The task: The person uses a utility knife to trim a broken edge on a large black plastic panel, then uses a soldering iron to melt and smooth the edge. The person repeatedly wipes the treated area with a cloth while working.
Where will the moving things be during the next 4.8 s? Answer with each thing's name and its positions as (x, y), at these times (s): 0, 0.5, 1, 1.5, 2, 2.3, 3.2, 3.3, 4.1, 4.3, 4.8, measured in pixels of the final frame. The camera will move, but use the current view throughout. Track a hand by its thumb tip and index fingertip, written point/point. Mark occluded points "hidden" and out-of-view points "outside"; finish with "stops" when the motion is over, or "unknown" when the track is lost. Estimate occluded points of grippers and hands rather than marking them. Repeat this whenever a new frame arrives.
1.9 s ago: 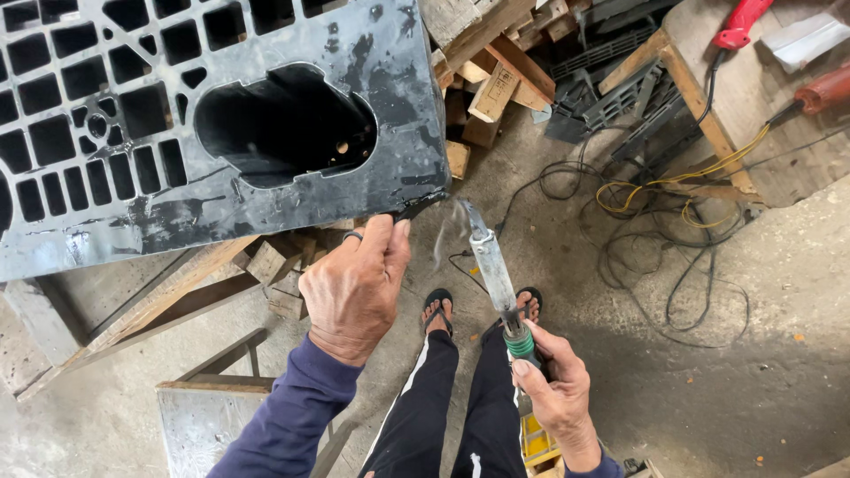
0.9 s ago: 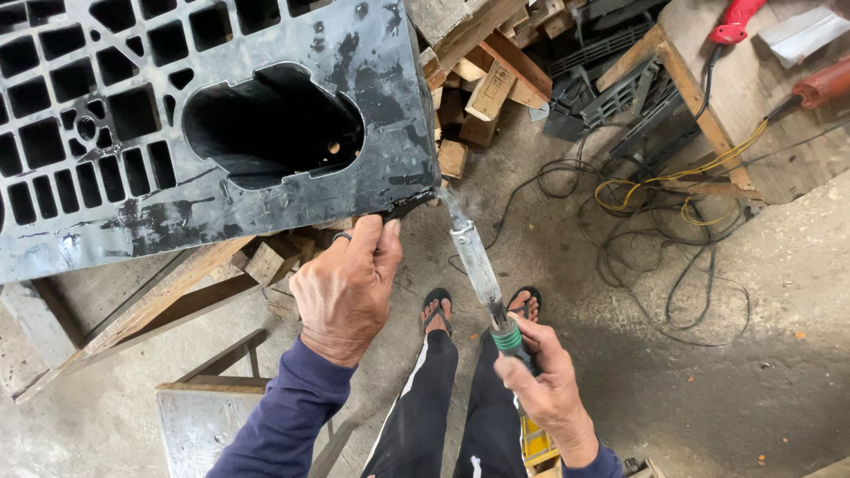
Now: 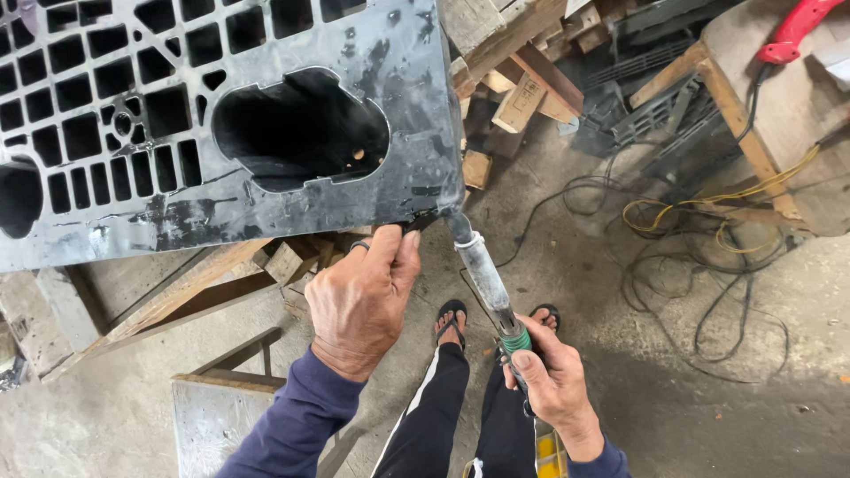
green-handled soldering iron: (501, 308) (494, 294) (480, 298) (483, 303) (474, 309) (474, 313) (484, 325) (479, 325) (469, 320) stops
right hand: (517, 355)/(512, 319) (511, 336)/(513, 302) (496, 341)/(491, 308) (494, 342)/(496, 309) (497, 353)/(471, 322) (500, 354)/(468, 328) (511, 372)/(471, 350) (507, 370)/(466, 349) (495, 362)/(457, 341) (495, 359)/(455, 338) (493, 355)/(453, 334)

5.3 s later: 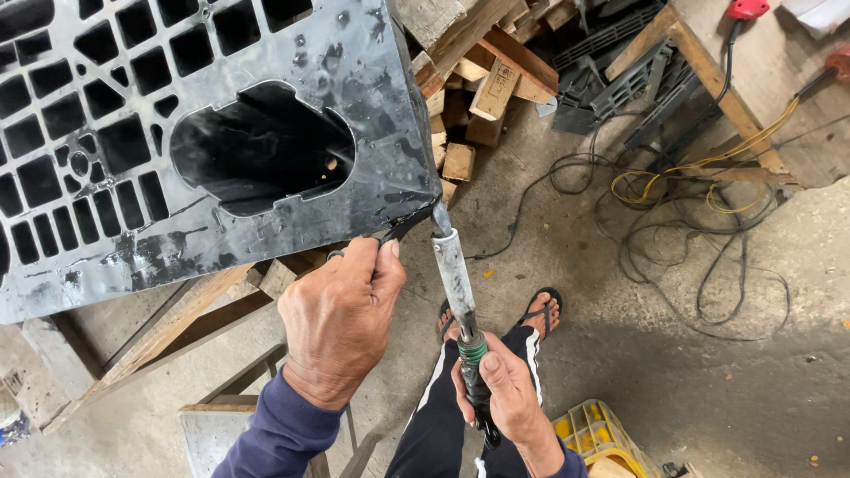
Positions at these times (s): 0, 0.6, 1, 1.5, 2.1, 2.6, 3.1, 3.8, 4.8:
green-handled soldering iron: (465, 315) (474, 312) (465, 323) (473, 308) (467, 301) (476, 307) (465, 317) (458, 322) (446, 326)
right hand: (494, 354)/(450, 334) (505, 352)/(462, 337) (497, 358)/(452, 345) (496, 353)/(476, 323) (485, 352)/(488, 315) (490, 352)/(488, 318) (486, 359)/(450, 343) (469, 356)/(457, 325) (469, 364)/(428, 342)

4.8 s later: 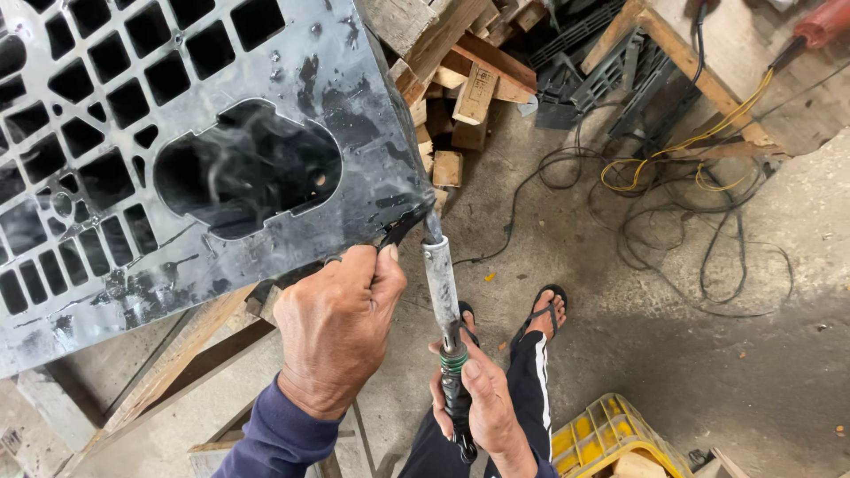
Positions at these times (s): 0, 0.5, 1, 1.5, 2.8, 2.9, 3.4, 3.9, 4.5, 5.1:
green-handled soldering iron: (449, 325) (465, 331) (465, 323) (482, 321) (489, 306) (496, 296) (573, 185) outside outside hidden
black plastic strip: (397, 232) (391, 237) (393, 238) (391, 238) (368, 255) (363, 253) (358, 234) hidden hidden hidden
left hand: (394, 252)/(371, 290) (391, 253)/(365, 287) (390, 254)/(365, 291) (388, 254)/(364, 290) (374, 260)/(338, 249) (369, 263)/(327, 231) (361, 253)/(330, 216) (373, 262)/(339, 224) (377, 275)/(346, 233) (413, 273)/(397, 256)
right hand: (476, 359)/(432, 344) (485, 369)/(456, 346) (481, 362)/(459, 336) (508, 363)/(466, 349) (505, 348)/(498, 317) (511, 340)/(507, 308) (583, 237)/(575, 205) (496, 38)/outside outside outside

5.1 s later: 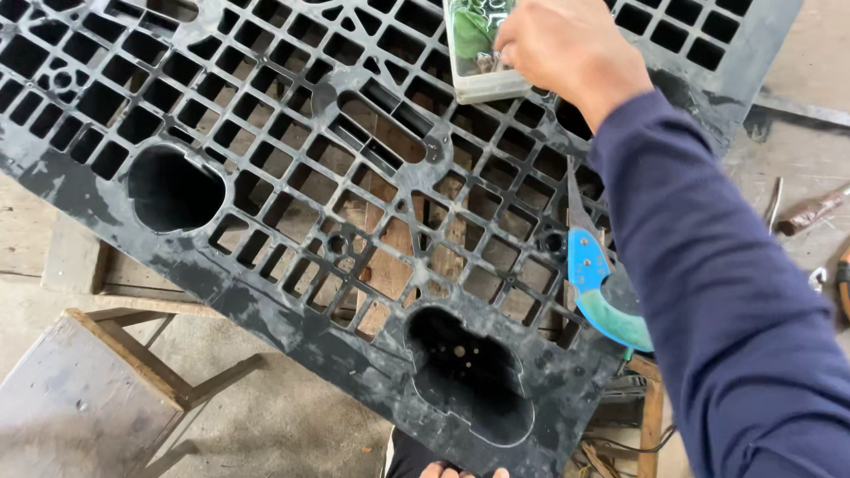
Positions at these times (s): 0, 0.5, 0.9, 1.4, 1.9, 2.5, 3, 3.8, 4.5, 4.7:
black plastic strip: hidden hidden hidden hidden (545, 467) (544, 468) (545, 467) (544, 471) outside (534, 476)
crumpled grey cloth: (487, 61) (515, 182) (537, 279) (566, 403) outside outside outside outside outside (619, 452)
left hand: (483, 465)/(498, 460) outside outside (506, 460)/(519, 427) (522, 472)/(536, 440) (520, 474)/(523, 466) (521, 472)/(523, 460) (521, 477)/(524, 465) outside/(526, 471) outside/(522, 467)
right hand: (502, 53)/(502, 42) (510, 65)/(517, 55) unknown

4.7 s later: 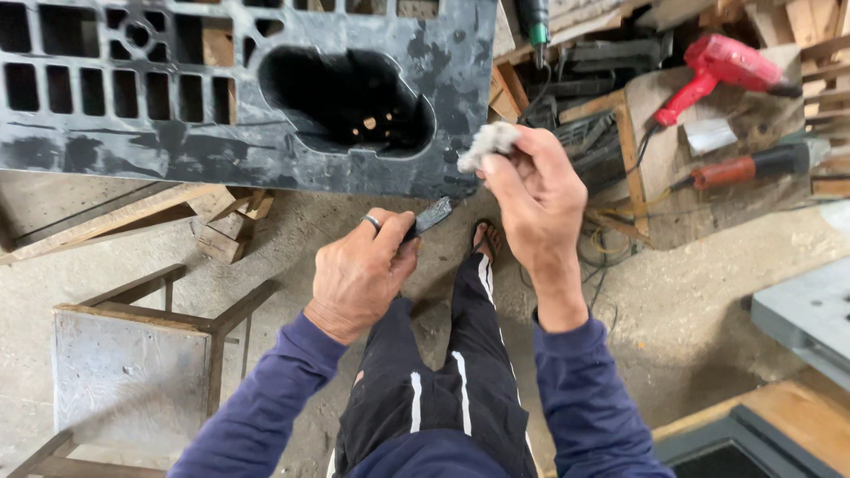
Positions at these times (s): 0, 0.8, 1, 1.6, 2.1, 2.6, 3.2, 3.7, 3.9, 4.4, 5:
green-handled soldering iron: (537, 21) outside outside (581, 286) (467, 312) (453, 315) (418, 288) (412, 280) (410, 279) stops
black plastic strip: (428, 219) (422, 206) (426, 220) (439, 247) (451, 234) (439, 226) (447, 233) (451, 233) (454, 232) stops
crumpled grey cloth: (487, 145) (471, 83) stops
left hand: (417, 243)/(410, 218) (415, 222)/(411, 212) (419, 235)/(415, 218) (418, 261)/(422, 242) (425, 241)/(418, 231) (421, 234)/(415, 224) (421, 246)/(427, 230) (428, 243)/(430, 228) (431, 243)/(429, 229) (436, 245)/(429, 235) (438, 246)/(433, 236)
right hand: (496, 164)/(503, 137) (507, 26)/outside (515, 22)/(543, 5) (499, 315)/(522, 286) (435, 362)/(443, 339) (410, 368)/(419, 344) (383, 341)/(420, 313) (372, 334)/(413, 299) stops

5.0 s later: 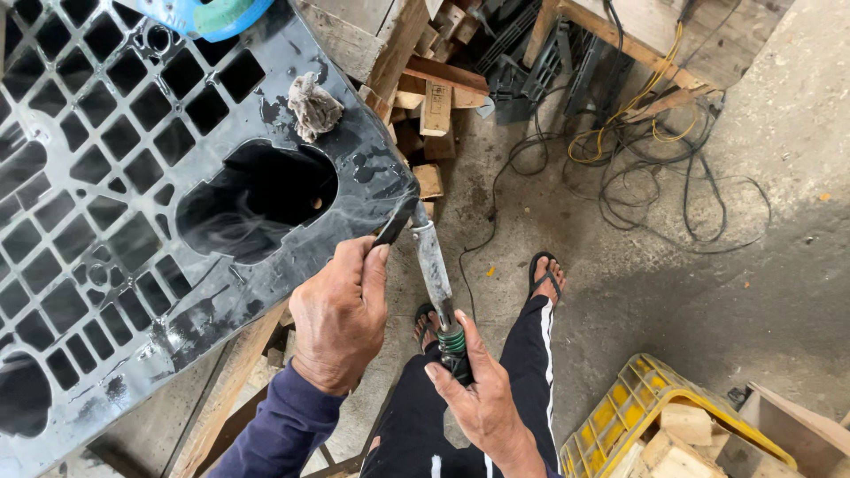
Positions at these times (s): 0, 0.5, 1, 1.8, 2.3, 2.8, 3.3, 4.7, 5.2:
green-handled soldering iron: (442, 300) (441, 302) (499, 300) (473, 297) (471, 287) (478, 297) (467, 290) (474, 288) (463, 290)
black plastic strip: (396, 223) (395, 227) (402, 221) (408, 212) (409, 214) (414, 207) (411, 211) (404, 219) (402, 214)
left hand: (382, 250)/(376, 245) (383, 253)/(375, 245) (395, 242)/(385, 245) (407, 232)/(392, 239) (408, 231)/(396, 243) (409, 231)/(398, 242) (407, 232)/(396, 242) (404, 233)/(378, 216) (404, 232)/(385, 204)
right hand: (432, 371)/(460, 313) (433, 375)/(456, 315) (492, 371)/(509, 318) (487, 359)/(493, 307) (475, 337)/(492, 286) (476, 359)/(488, 305) (473, 358)/(478, 303) (480, 345)/(493, 290) (476, 343)/(490, 288)

